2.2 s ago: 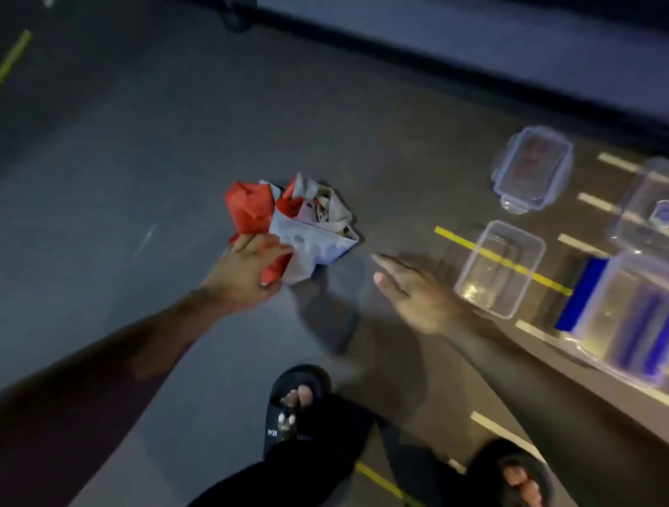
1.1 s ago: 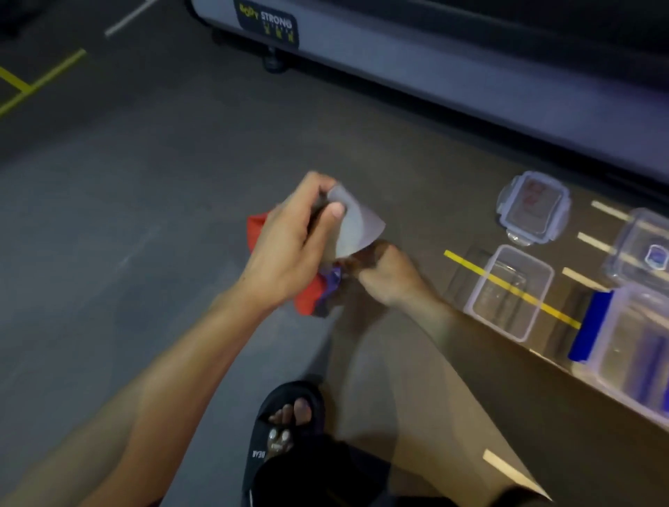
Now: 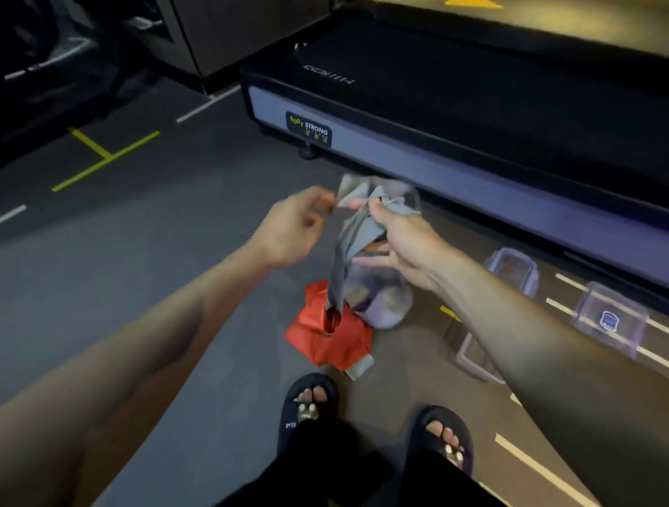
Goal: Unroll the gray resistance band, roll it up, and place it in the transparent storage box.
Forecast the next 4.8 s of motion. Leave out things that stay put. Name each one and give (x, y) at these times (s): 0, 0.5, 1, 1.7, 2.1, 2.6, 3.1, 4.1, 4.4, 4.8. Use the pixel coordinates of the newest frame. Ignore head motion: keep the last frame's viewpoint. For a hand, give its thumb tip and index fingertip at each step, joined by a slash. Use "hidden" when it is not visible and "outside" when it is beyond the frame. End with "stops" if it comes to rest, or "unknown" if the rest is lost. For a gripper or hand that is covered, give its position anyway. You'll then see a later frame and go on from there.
gray resistance band: (361, 225) (378, 248) (360, 289) (368, 277) (378, 277) (370, 296) (347, 290) (357, 268) (362, 281) (359, 278)
red resistance band: (328, 335) (331, 322) (326, 323) (336, 321) (288, 300) (271, 308) (250, 299) stops
left hand: (313, 225)/(331, 206) (331, 286)/(324, 289) (345, 274)/(330, 269) (327, 294)/(306, 294) (254, 271)/(253, 286) (235, 296)/(227, 305) (294, 304)/(286, 307) (279, 299)/(282, 268) (349, 293)/(346, 284) (343, 282)/(345, 288)
right hand: (371, 199)/(349, 207) (387, 180)/(374, 195) (341, 270)/(351, 279) (370, 249)/(367, 262) (419, 254)/(411, 264) (367, 311)/(381, 311) (340, 310)/(351, 290) (360, 247)/(365, 267) (367, 275)/(372, 285) (384, 274)/(375, 270)

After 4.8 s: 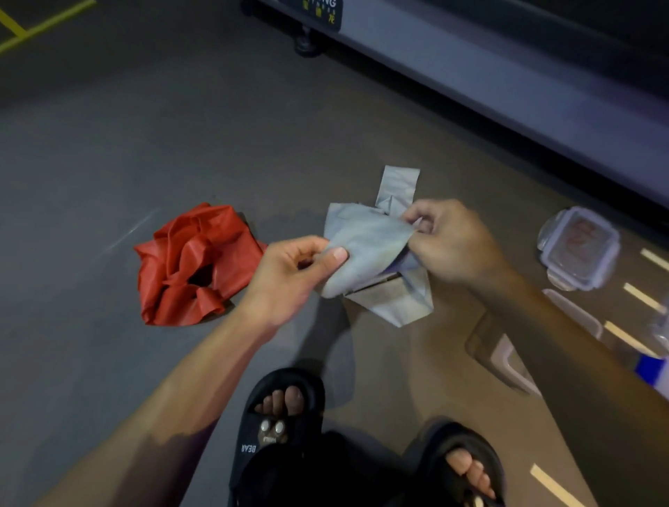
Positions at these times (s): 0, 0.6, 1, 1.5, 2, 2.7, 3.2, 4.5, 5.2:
gray resistance band: (370, 246) (371, 235) (374, 241) (388, 249) (395, 253) (413, 247) (394, 248) (414, 237) (431, 268)
left hand: (343, 254)/(345, 264) (350, 237)/(364, 264) (349, 262)/(364, 271) (363, 284)/(379, 247) (384, 271)/(372, 282) (406, 276)/(390, 283) (354, 202)/(359, 232) (435, 263)/(428, 258) (438, 254)/(432, 253)
right hand: (411, 242)/(397, 236) (353, 280)/(363, 261) (383, 268)/(378, 270) (415, 240)/(398, 258) (428, 239)/(398, 264) (457, 229)/(451, 241) (441, 226)/(411, 222) (438, 236)/(426, 252) (457, 235)/(441, 260)

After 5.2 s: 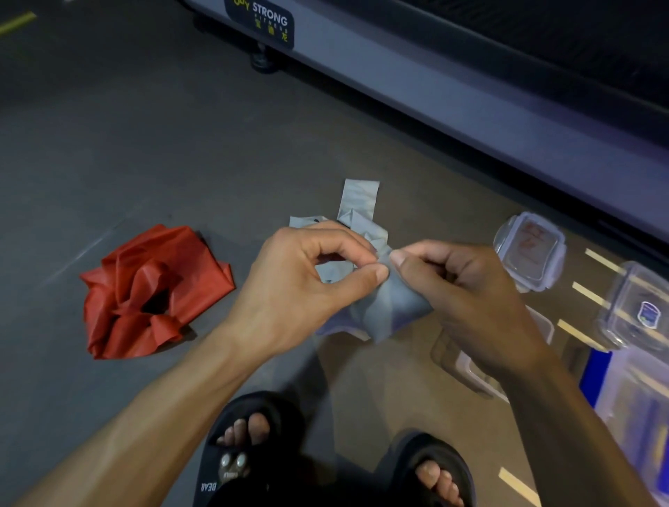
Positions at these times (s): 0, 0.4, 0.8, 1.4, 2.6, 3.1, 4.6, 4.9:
gray resistance band: (376, 287) (373, 289) (376, 291) (377, 292) (379, 292) (378, 289) (386, 273) (395, 274)
left hand: (381, 274)/(376, 273) (371, 269)/(363, 270) (378, 275)/(372, 275) (378, 273)/(372, 273) (375, 269)/(373, 245) (377, 266)/(375, 243) (374, 295)/(352, 299) (383, 297)/(356, 314)
right hand: (399, 253)/(387, 279) (392, 266)/(392, 250) (394, 266)/(401, 258) (392, 265)/(398, 262) (394, 257)/(398, 257) (392, 256)/(400, 245) (470, 212)/(469, 209) (487, 200)/(487, 199)

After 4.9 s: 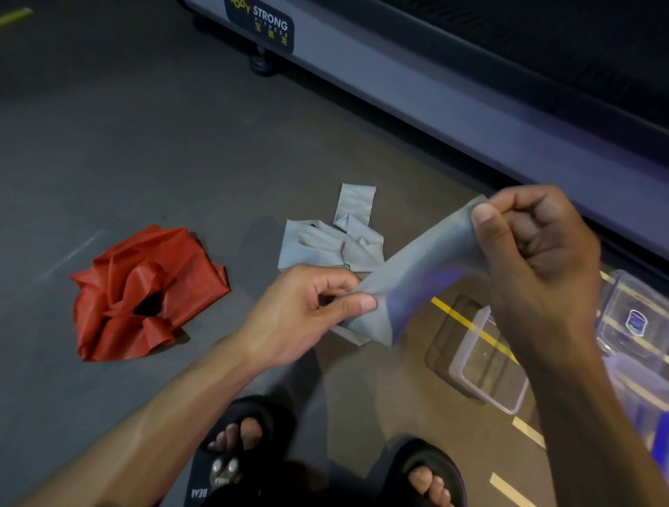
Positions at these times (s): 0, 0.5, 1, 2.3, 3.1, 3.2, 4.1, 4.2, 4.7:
left hand: (380, 303)/(352, 320) (372, 314)/(346, 326) (365, 299)/(366, 310) (358, 295)/(371, 304) (372, 343)/(371, 287) (374, 344)/(374, 284) (377, 347)/(382, 306) (369, 335)/(378, 322) (372, 361)/(373, 311)
right hand: (483, 210)/(484, 208) (529, 188)/(534, 189) (541, 175)/(551, 173) (492, 185)/(500, 180) (477, 202)/(477, 202) (474, 202)/(474, 203) (485, 195)/(483, 194) (489, 192)/(489, 189) (504, 192)/(504, 192)

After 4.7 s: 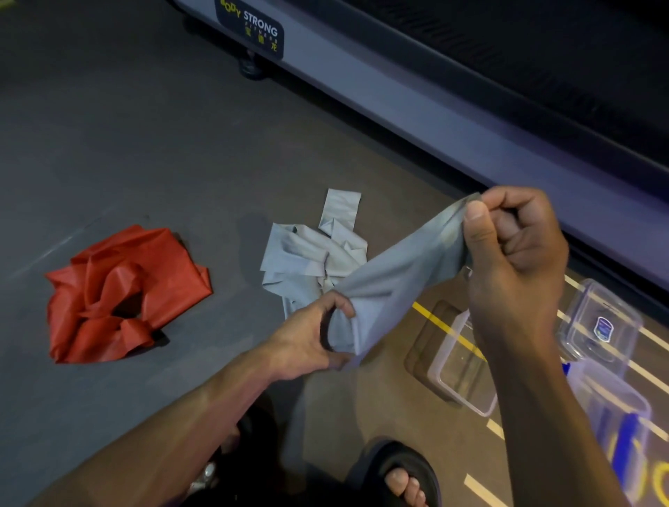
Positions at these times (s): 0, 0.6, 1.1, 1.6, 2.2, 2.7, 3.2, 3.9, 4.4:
gray resistance band: (376, 287) (380, 292) (384, 276) (371, 250) (402, 220) (620, 322) outside hidden hidden
left hand: (351, 365)/(354, 315) (332, 362)/(349, 320) (337, 353)/(343, 305) (310, 317)/(331, 298) (309, 320)/(324, 294) (249, 325)/(302, 314) (226, 407)/(304, 452) outside/(239, 504) unknown
right hand: (474, 204)/(474, 205) (512, 201)/(519, 201) (564, 168)/(571, 165) (547, 112)/(554, 113) outside unknown

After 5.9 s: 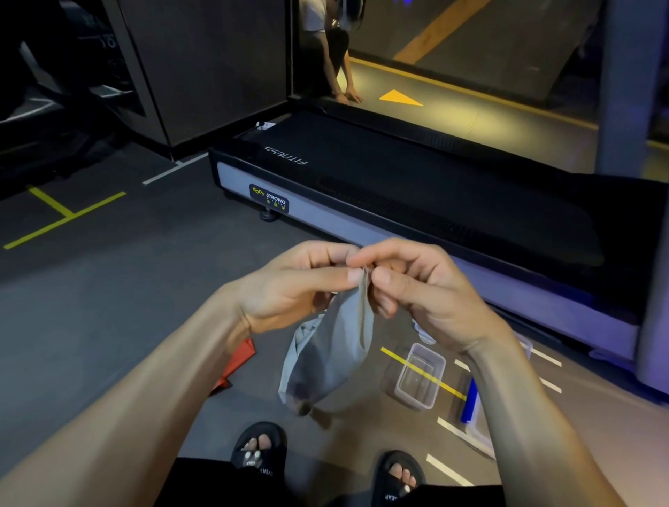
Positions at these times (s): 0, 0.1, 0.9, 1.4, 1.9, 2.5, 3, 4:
gray resistance band: (332, 350) (331, 349) (332, 350) (341, 339) (363, 341) (401, 308) (331, 341) (330, 324)
left hand: (360, 277)/(386, 284) (357, 278)/(384, 281) (358, 279)/(389, 287) (364, 279)/(379, 288) (365, 331)/(371, 332) (344, 308)/(337, 323) (331, 310)/(330, 321) (293, 307)/(283, 315)
right hand: (371, 270)/(348, 260) (367, 275)/(349, 265) (362, 278)/(351, 261) (383, 267)/(383, 262) (411, 244)/(410, 240) (534, 211)/(541, 206) (361, 324)/(351, 301) (397, 322)/(388, 299)

